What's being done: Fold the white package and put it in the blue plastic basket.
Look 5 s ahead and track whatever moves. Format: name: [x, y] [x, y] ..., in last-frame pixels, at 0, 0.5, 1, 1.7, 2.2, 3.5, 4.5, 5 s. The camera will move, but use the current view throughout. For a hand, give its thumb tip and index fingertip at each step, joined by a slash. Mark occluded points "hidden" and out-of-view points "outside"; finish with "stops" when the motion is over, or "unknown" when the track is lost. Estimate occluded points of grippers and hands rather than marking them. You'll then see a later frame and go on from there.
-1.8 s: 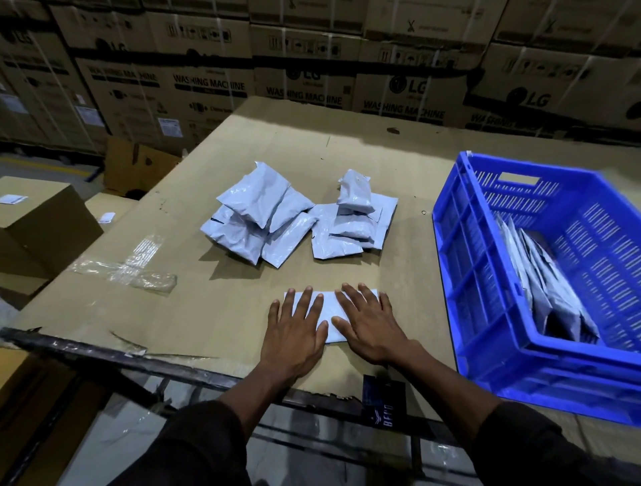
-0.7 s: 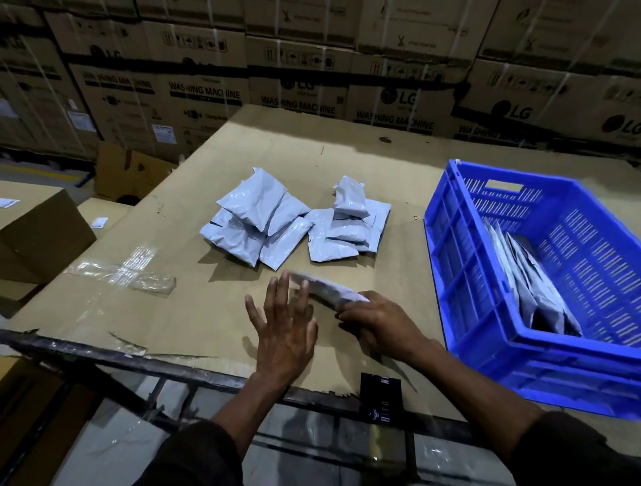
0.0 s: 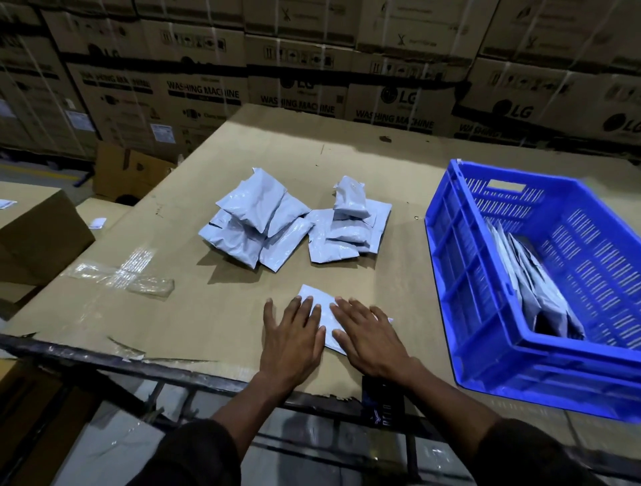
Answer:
white plastic mailer package: [335, 319] [337, 322] [337, 323] [337, 324] [334, 316] [438, 223] [562, 262] [549, 287]
left hand: [320, 328]/[314, 312] [327, 323]/[325, 299] [327, 322]/[323, 296] [326, 325]/[322, 299] [310, 328]/[319, 309] [359, 344]/[356, 319] [400, 328]/[392, 319] [405, 324]/[397, 314]
right hand: [338, 331]/[336, 308] [339, 331]/[338, 309] [345, 332]/[343, 306] [342, 342]/[340, 310] [348, 330]/[343, 306] [458, 248]/[444, 226] [583, 282]/[570, 273] [557, 255]/[550, 249]

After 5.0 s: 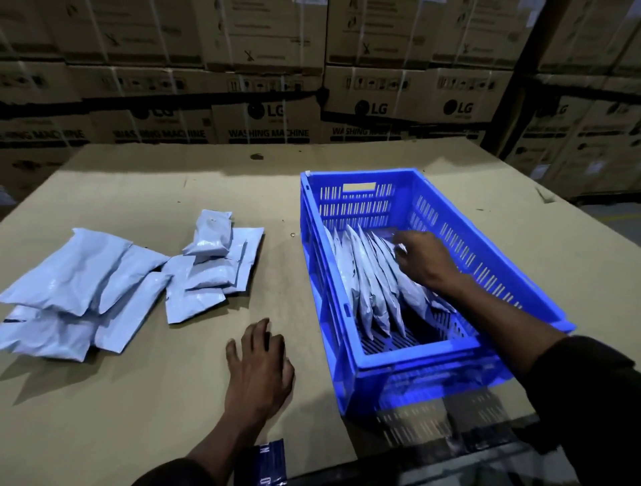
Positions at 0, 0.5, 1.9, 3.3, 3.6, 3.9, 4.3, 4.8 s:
white plastic mailer package: [409, 276] [422, 272] stops
white plastic mailer package: [185, 294] [185, 294] [198, 324] [223, 371] [223, 375] stops
white plastic mailer package: [132, 312] [132, 312] [128, 321] [117, 339] stops
left hand: [281, 364]/[274, 353] [198, 361]/[192, 340] [146, 366]/[141, 348] [199, 372]/[202, 347] [200, 374]/[202, 352] [201, 380]/[199, 359] stops
right hand: [399, 249]/[394, 244] [238, 257]/[236, 256] [192, 360]/[205, 324] [218, 371]/[219, 348] [214, 374]/[217, 351] [219, 376]/[212, 346] [220, 378]/[213, 349] [220, 379]/[219, 350]

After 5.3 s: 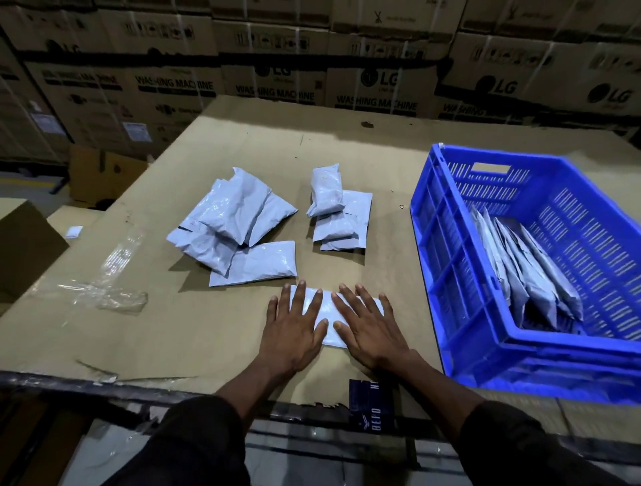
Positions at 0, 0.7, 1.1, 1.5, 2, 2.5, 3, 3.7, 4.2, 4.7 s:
white plastic mailer package: [333, 318] [334, 315] [330, 316] [330, 294] [339, 314] [343, 314] [339, 314] [338, 317] [341, 313] [340, 307]
left hand: [322, 322]/[314, 299] [327, 344]/[316, 300] [288, 332]/[300, 308] [302, 326]/[288, 284] [315, 332]/[311, 310] [323, 312]/[321, 293] [326, 315]/[322, 297] [330, 315]/[325, 292] [333, 322]/[324, 290] [316, 319]/[316, 291]
right hand: [340, 321]/[337, 293] [344, 332]/[340, 309] [345, 361]/[319, 349] [357, 312]/[348, 306] [340, 313]/[337, 301] [335, 327]/[334, 298] [344, 322]/[341, 299] [344, 325]/[341, 301] [345, 340]/[342, 312] [349, 350]/[335, 340]

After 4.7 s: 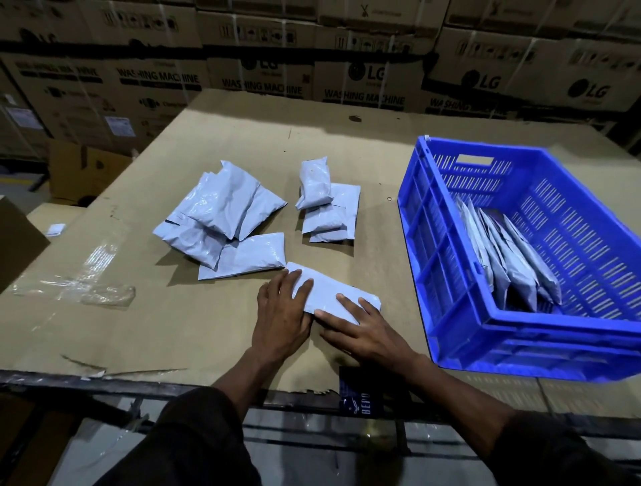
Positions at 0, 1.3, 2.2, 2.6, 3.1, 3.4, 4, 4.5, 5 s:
white plastic mailer package: [330, 297] [329, 302] [320, 298] [324, 307] [335, 271] [369, 213] [564, 185] [569, 229] [566, 248]
left hand: [306, 309]/[306, 281] [318, 303]/[317, 278] [299, 303]/[307, 286] [304, 308]/[308, 290] [309, 306]/[307, 267] [336, 317]/[337, 275] [386, 307]/[384, 280] [395, 303]/[386, 292] [398, 296]/[387, 278]
right hand: [339, 338]/[326, 329] [339, 331]/[327, 301] [338, 309]/[326, 292] [344, 340]/[333, 347] [374, 303]/[343, 286] [396, 235]/[375, 218] [556, 205]/[532, 189] [565, 247]/[555, 243] [536, 231]/[533, 231]

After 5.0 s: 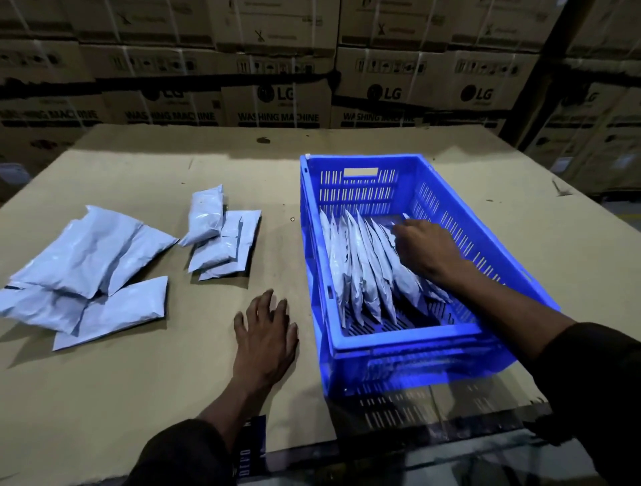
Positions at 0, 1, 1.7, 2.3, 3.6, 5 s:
white plastic mailer package: [114, 312] [122, 310] [168, 345] [179, 344] [174, 345] [148, 322]
left hand: [290, 327]/[280, 307] [113, 340]/[107, 318] [137, 340]/[147, 323] [162, 341]/[166, 320] [150, 352]/[154, 325] [130, 355]/[109, 317]
right hand: [404, 239]/[404, 239] [141, 322]/[135, 288] [161, 339]/[183, 316] [173, 344]/[179, 321] [175, 344]/[182, 322] [172, 349]/[160, 355]

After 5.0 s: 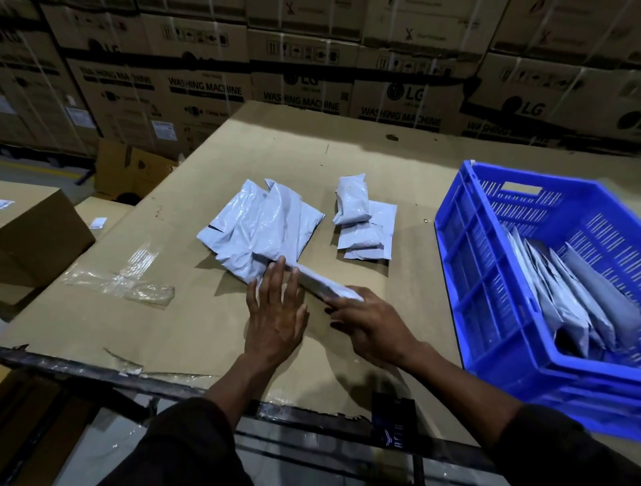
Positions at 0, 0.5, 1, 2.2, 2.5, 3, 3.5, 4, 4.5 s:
white plastic mailer package: [322, 284] [336, 322] [326, 320] [328, 313] [328, 310] [397, 250] [588, 196] [632, 247] [608, 281]
left hand: [300, 307]/[292, 270] [314, 315]/[314, 295] [314, 319]/[314, 297] [299, 318]/[309, 302] [304, 319]/[313, 302] [350, 324]/[351, 284] [403, 336]/[404, 303] [419, 327]/[409, 312] [422, 324]/[413, 312]
right hand: [344, 313]/[333, 315] [347, 295]/[342, 287] [335, 318]/[335, 298] [336, 371]/[326, 350] [350, 345]/[352, 349] [410, 278]/[396, 262] [592, 226]/[576, 212] outside/[633, 270] [606, 300]/[608, 299]

